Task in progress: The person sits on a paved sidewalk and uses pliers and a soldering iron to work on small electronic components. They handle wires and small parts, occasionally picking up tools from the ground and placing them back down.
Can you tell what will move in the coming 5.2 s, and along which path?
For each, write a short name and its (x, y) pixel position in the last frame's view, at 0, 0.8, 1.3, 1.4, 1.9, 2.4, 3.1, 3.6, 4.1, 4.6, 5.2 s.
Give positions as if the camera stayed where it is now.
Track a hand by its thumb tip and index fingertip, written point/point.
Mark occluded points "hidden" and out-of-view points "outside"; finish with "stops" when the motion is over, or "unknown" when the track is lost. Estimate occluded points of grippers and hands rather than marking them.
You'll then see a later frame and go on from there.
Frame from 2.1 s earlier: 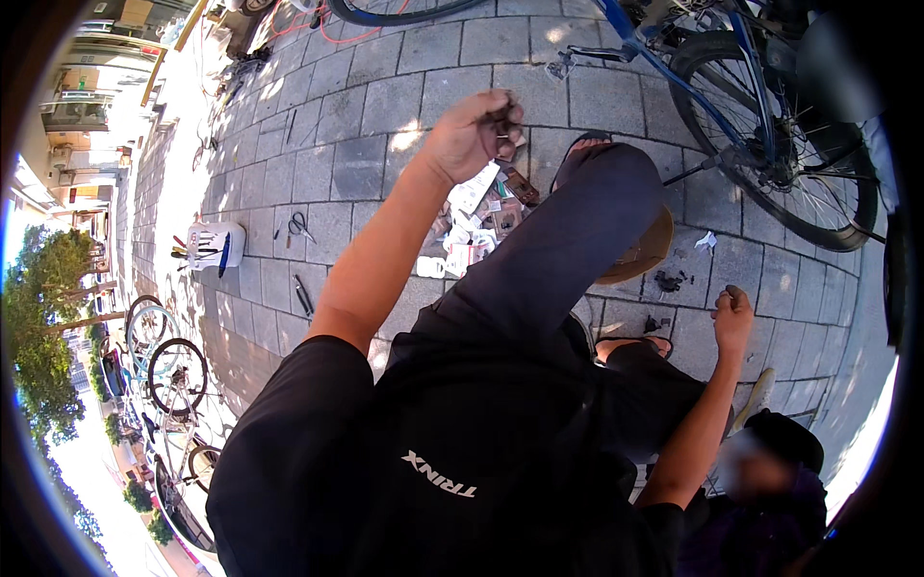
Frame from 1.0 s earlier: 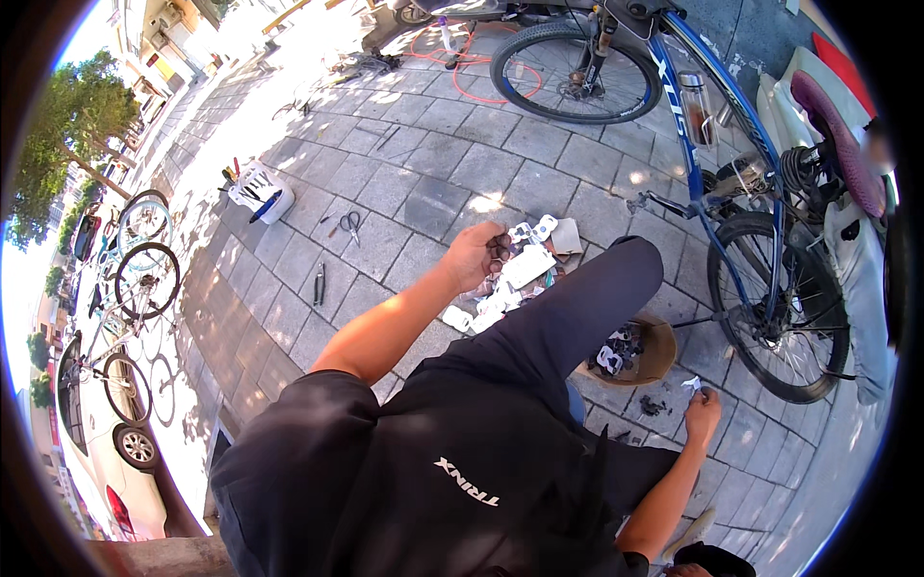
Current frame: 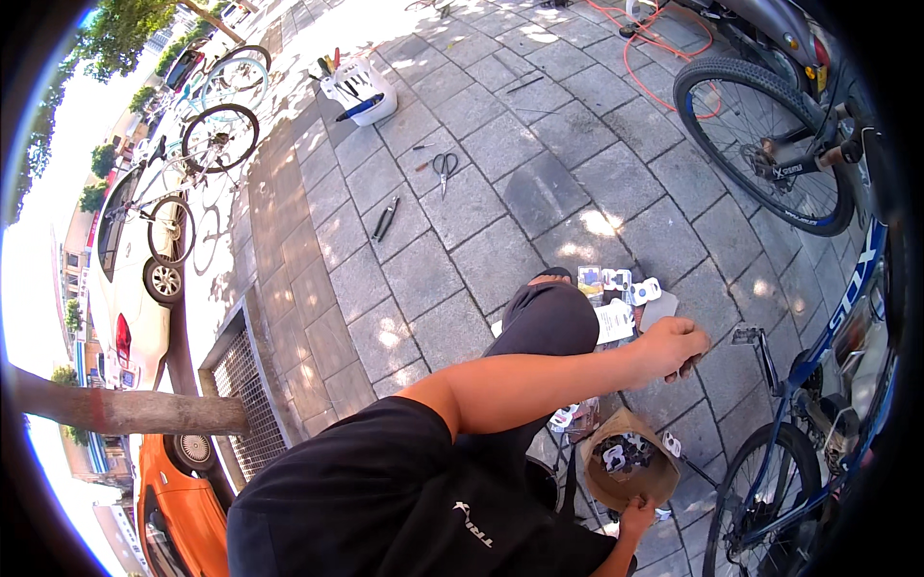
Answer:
left hand: (707, 340)/(700, 353) (286, 310)/(289, 316) (316, 328)/(320, 335) (311, 340)/(316, 347) (267, 276)/(272, 279) (278, 197)/(281, 195) (241, 144)/(245, 143) (301, 140)/(306, 135) (273, 112)/(277, 111) (279, 133)/(283, 131) (286, 104)/(290, 97)
right hand: (637, 499)/(645, 493) (640, 531)/(650, 517) (639, 348)/(651, 335) (627, 242)/(637, 237) (488, 43)/(501, 52) (419, 15)/(429, 20) (352, 41)/(363, 44) (398, 18)/(408, 20) (385, 19)/(395, 22) (384, 22)/(394, 25) (388, 36)/(396, 40)

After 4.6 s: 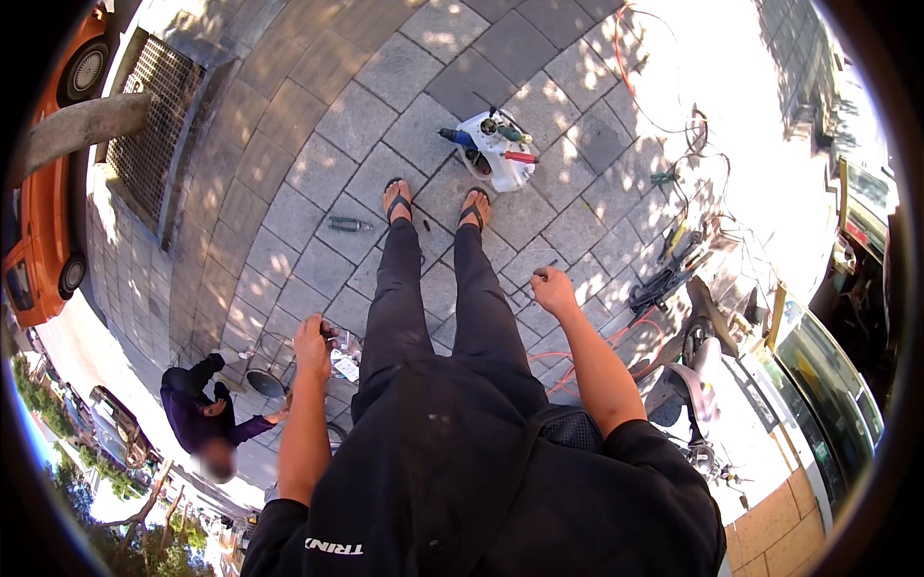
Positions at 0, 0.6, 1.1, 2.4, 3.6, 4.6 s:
blue cordless rotary tool: (459, 137) (459, 137) (459, 137) (472, 141) (428, 225) (429, 219)
left hand: (317, 314)/(320, 320) (334, 348)/(340, 351) (366, 346)/(371, 345) (323, 261)/(329, 254) (394, 240)/(394, 239) (391, 251)/(388, 246)
right hand: (536, 277)/(537, 275) (534, 252)/(535, 248) (517, 234)/(522, 226) (463, 137)/(465, 115) (432, 230)/(438, 222) (436, 226)/(442, 214)

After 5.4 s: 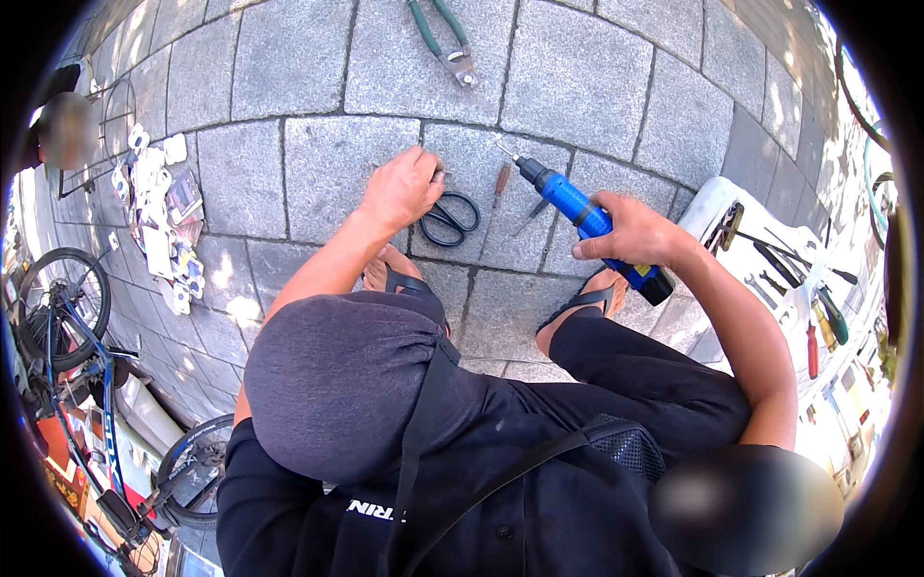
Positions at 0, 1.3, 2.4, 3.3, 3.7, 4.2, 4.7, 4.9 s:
blue cordless rotary tool: (591, 222) (557, 225) (554, 213) (527, 240) (536, 228) (539, 224) (550, 224) (573, 240)
small bent metal piece: (439, 175) (457, 180) (459, 180) (462, 183) (466, 173) hidden hidden hidden
left hand: (440, 177)/(434, 169) (452, 185)/(446, 179) (452, 183)/(445, 185) (451, 185)/(452, 179) (461, 178)/(453, 175) (433, 224)/(411, 233) (438, 60)/(447, 37) (433, 120)/(437, 102)
right hand: (584, 250)/(597, 224) (559, 258)/(567, 225) (521, 234)/(545, 211) (485, 247)/(519, 244) (494, 240)/(524, 233) (493, 235)/(538, 228) (511, 239)/(551, 230) (557, 269)/(575, 238)

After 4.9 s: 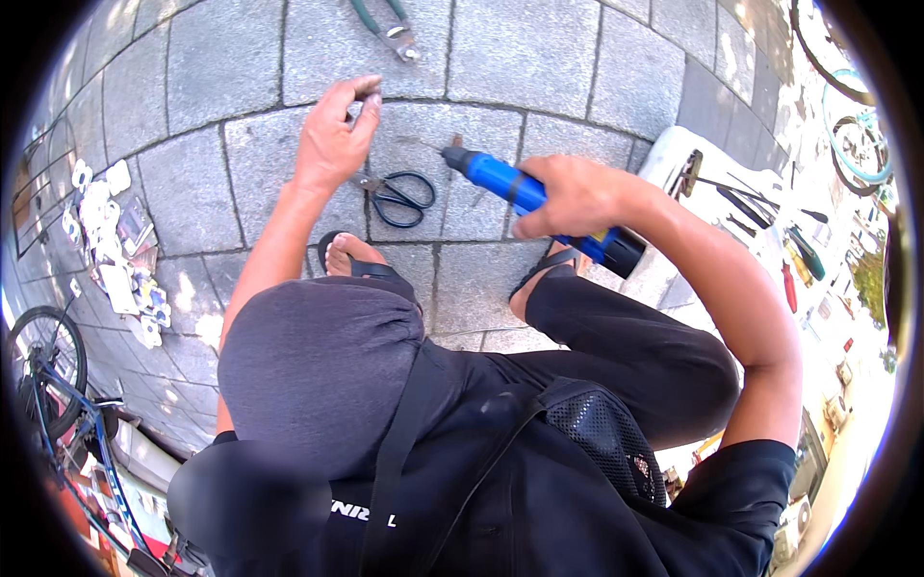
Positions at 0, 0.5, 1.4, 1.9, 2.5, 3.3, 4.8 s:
blue cordless rotary tool: (537, 202) (587, 152) (571, 134) (573, 153) stops
left hand: (375, 100)/(377, 80) (379, 191)/(378, 174) (364, 222)/(360, 205) (351, 214)/(351, 200) (351, 214)/(353, 202) (541, 510)/(627, 507) (619, 548)/(647, 544)
right hand: (524, 233)/(537, 199) (586, 176)/(596, 136) (567, 152)/(579, 137) (705, 125)/(693, 114) (724, 118)/(709, 99) (586, 380)/(577, 360) (763, 428)/(763, 407)

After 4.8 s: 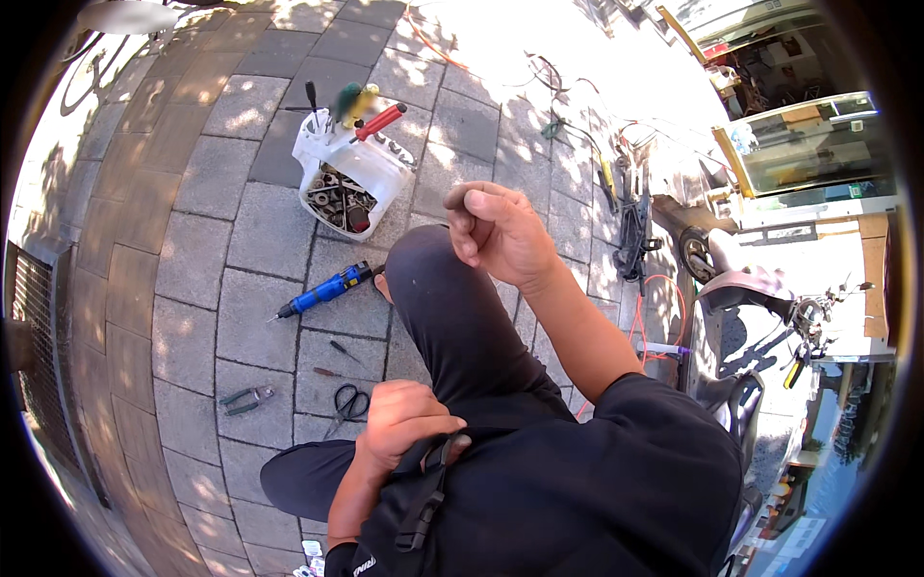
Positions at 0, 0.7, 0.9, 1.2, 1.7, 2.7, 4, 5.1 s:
green-handled long-nose pliers: (552, 127) (552, 127) (552, 127) (552, 127) (552, 127) (518, 168) (361, 358) (348, 377)
left hand: (466, 436)/(461, 423) (515, 416)/(535, 392) (521, 362)/(537, 336) (533, 293)/(543, 278) (547, 257)/(547, 243) (542, 271)/(531, 272) (319, 398)/(311, 397) (312, 393)/(311, 396)
right hand: (475, 195)/(447, 203) (520, 215)/(520, 219) (524, 192)/(524, 198) (538, 158)/(542, 157) (542, 148)/(546, 139) (511, 156)/(511, 164) (394, 335)/(395, 334) (380, 360)/(381, 358)

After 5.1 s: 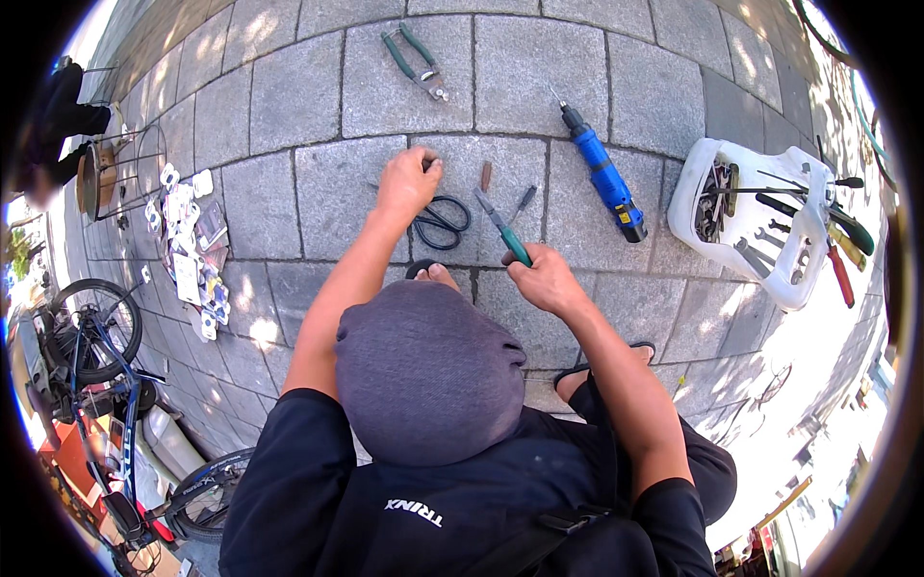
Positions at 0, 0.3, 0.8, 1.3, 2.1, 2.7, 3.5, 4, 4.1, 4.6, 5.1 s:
blue cordless rotary tool: (603, 172) (603, 172) (603, 172) (603, 172) (603, 172) (603, 172) (603, 172) (603, 172) (603, 172) (599, 171) (601, 209)
green-handled long-nose pliers: (505, 231) (503, 232) (494, 220) (501, 218) (517, 223) (509, 225) (480, 212) (405, 191) (406, 202) (438, 169) (448, 157)
small bent metal piece: (429, 163) (435, 166) (444, 179) (451, 177) (469, 179) (474, 173) (455, 159) (396, 133) (404, 139) (481, 130) (496, 132)
left hand: (439, 163)/(432, 161) (442, 169)/(434, 165) (453, 173)/(443, 165) (460, 177)/(457, 168) (471, 186)/(468, 177) (472, 183)/(468, 176) (506, 235)/(502, 220) (429, 206)/(432, 202) (430, 213)/(427, 213) (443, 181)/(423, 188) (441, 171)/(425, 172)
right hand: (515, 267)/(512, 265) (512, 266)/(511, 265) (504, 255)/(503, 246) (513, 248)/(509, 240) (532, 246)/(528, 242) (523, 248)/(519, 244) (483, 242)/(481, 234) (523, 225)/(531, 230) (569, 208)/(580, 201) (591, 187)/(615, 170) (582, 210)/(602, 204)

